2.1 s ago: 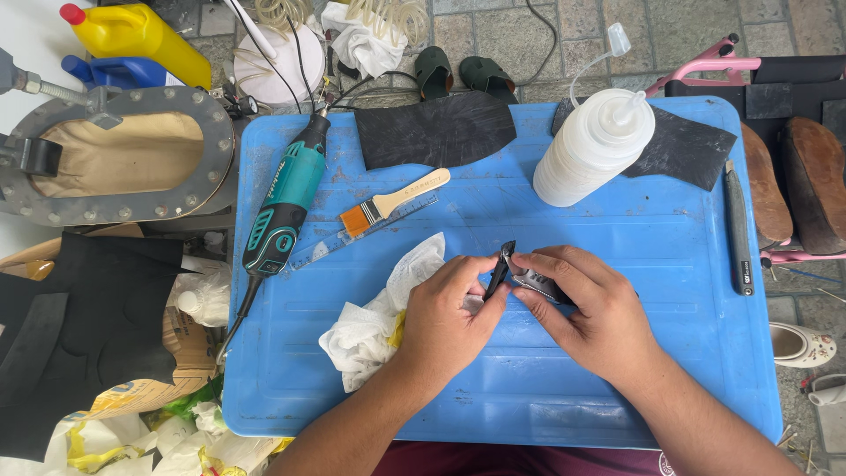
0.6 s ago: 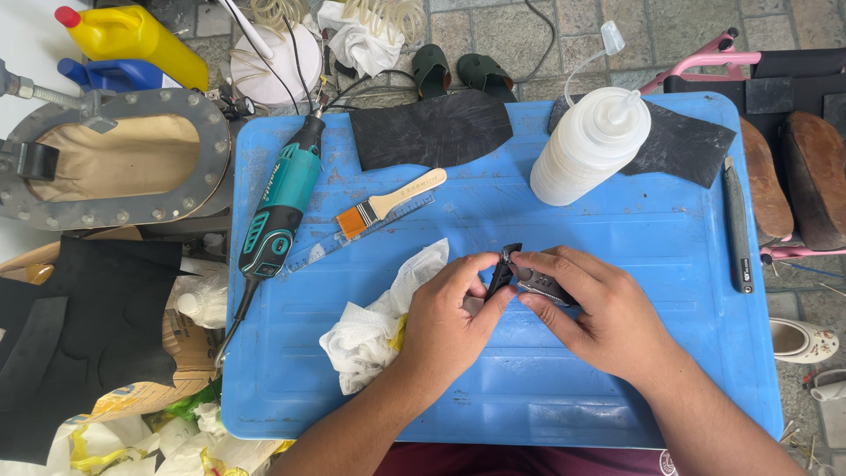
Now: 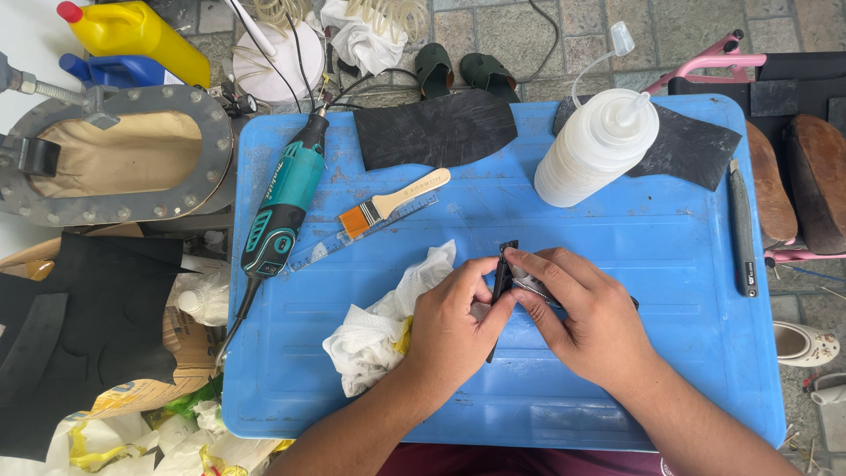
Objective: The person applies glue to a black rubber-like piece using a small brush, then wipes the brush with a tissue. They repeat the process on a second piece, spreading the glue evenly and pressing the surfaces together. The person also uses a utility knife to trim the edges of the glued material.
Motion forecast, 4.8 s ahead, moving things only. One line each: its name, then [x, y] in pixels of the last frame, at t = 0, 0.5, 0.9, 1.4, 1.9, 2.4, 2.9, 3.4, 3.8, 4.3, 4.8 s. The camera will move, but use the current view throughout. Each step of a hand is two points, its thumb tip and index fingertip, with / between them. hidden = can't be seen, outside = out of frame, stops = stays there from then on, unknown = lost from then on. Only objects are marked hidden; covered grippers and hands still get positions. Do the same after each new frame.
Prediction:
small black rubber piece: [501, 280] [503, 280] [507, 278] [502, 280] [502, 282] [504, 281] [506, 281] [519, 289] [508, 283] stops
black and red folding utility knife: [558, 296] [552, 292] [568, 286] [561, 291] [560, 295] [556, 294] [557, 295] [572, 277] [564, 296] [567, 294] [575, 294]
left hand: [515, 298]/[501, 263] [519, 299]/[504, 265] [521, 299]/[500, 264] [515, 297]/[499, 262] [518, 300]/[500, 269] [520, 298]/[501, 267] [523, 298]/[504, 268] [531, 311]/[512, 283] [522, 302]/[503, 270] [520, 301]/[505, 274] [524, 304]/[506, 277]
right hand: [517, 298]/[510, 253] [516, 293]/[510, 249] [532, 288]/[532, 242] [523, 302]/[518, 253] [517, 301]/[510, 255] [520, 295]/[511, 254] [522, 294]/[516, 251] [535, 276]/[534, 235] [527, 304]/[518, 260] [525, 304]/[515, 262] [534, 298]/[528, 254]

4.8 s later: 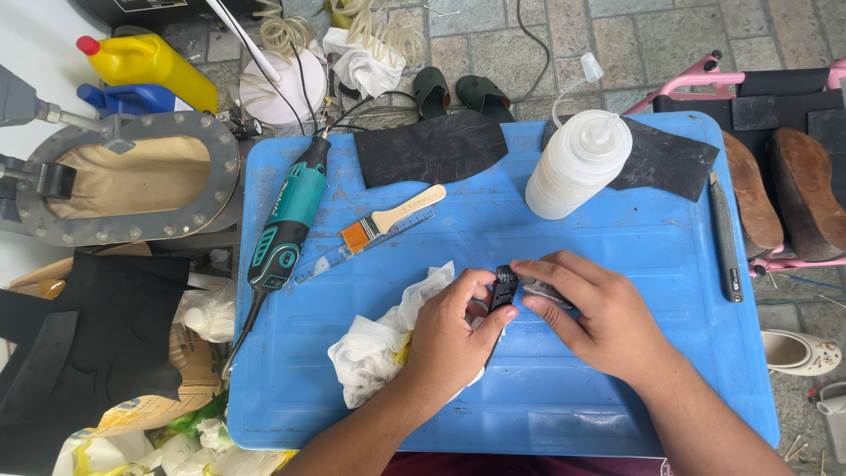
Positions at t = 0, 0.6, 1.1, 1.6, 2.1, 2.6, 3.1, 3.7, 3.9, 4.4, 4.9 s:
small black rubber piece: [501, 295] [500, 295] [499, 298] [506, 304] [499, 298] [499, 299] [496, 299] [496, 300] [496, 301] [499, 310] [502, 327]
black and red folding utility knife: [564, 300] [562, 301] [561, 302] [558, 294] [559, 301] [560, 299] [552, 302] [564, 289] [572, 291] [603, 283] [605, 286]
left hand: [517, 312]/[499, 286] [515, 310]/[500, 274] [516, 312]/[500, 279] [522, 319]/[504, 285] [514, 312]/[500, 276] [515, 313]/[497, 277] [514, 313]/[492, 277] [514, 310]/[493, 275] [513, 311]/[496, 254] [502, 299]/[490, 270] [498, 297]/[491, 299]
right hand: [526, 305]/[518, 262] [522, 315]/[513, 275] [519, 313]/[510, 270] [520, 296]/[518, 257] [521, 318]/[514, 273] [521, 314]/[512, 271] [508, 307]/[503, 267] [528, 299]/[525, 259] [537, 301]/[534, 265] [544, 292]/[546, 259] [499, 308]/[485, 303]

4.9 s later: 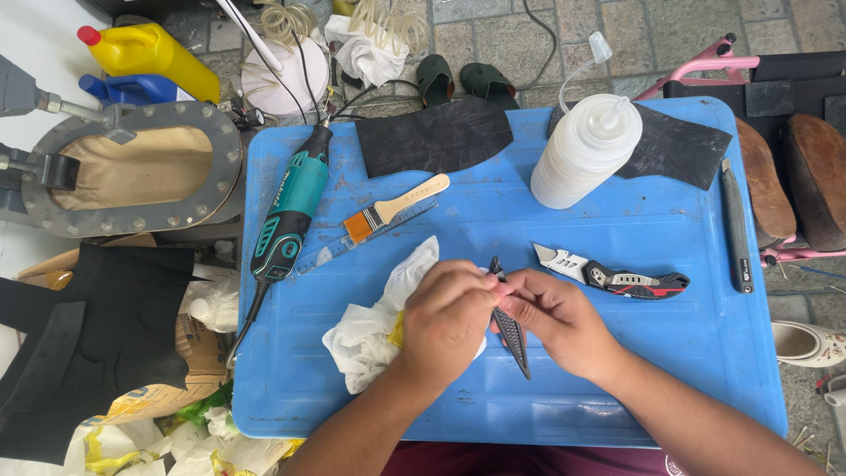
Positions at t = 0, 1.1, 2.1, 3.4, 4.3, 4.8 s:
small black rubber piece: [508, 321] [510, 295] [505, 279] [529, 292] [527, 294] [516, 292]
left hand: [503, 291]/[496, 293] [497, 285]/[491, 281] [484, 284]/[493, 282] [500, 288]/[493, 269] [506, 294]/[498, 282] [501, 296]/[491, 285]
right hand: [504, 302]/[490, 296] [509, 312]/[510, 303] [514, 298]/[518, 272] [508, 300]/[523, 278] [509, 300]/[520, 284] [511, 304]/[517, 284]

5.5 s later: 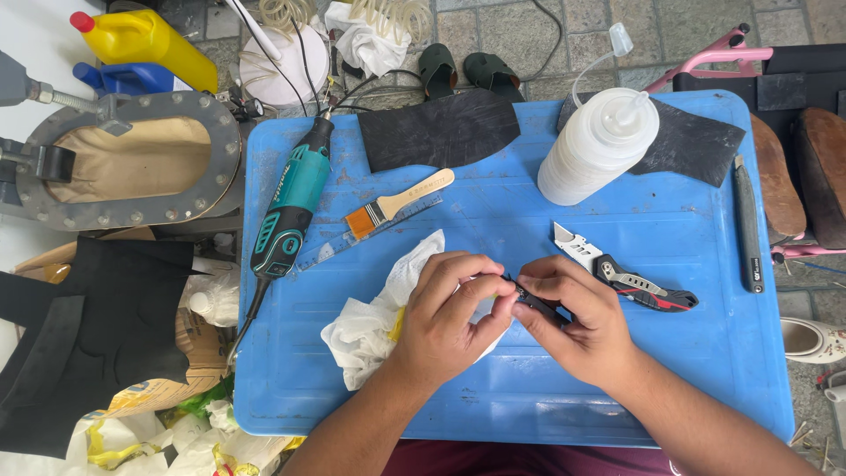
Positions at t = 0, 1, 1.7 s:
small black rubber piece: [535, 301] [529, 300] [493, 349]
left hand: [512, 295]/[503, 286] [509, 288]/[506, 271] [506, 317]/[510, 308]

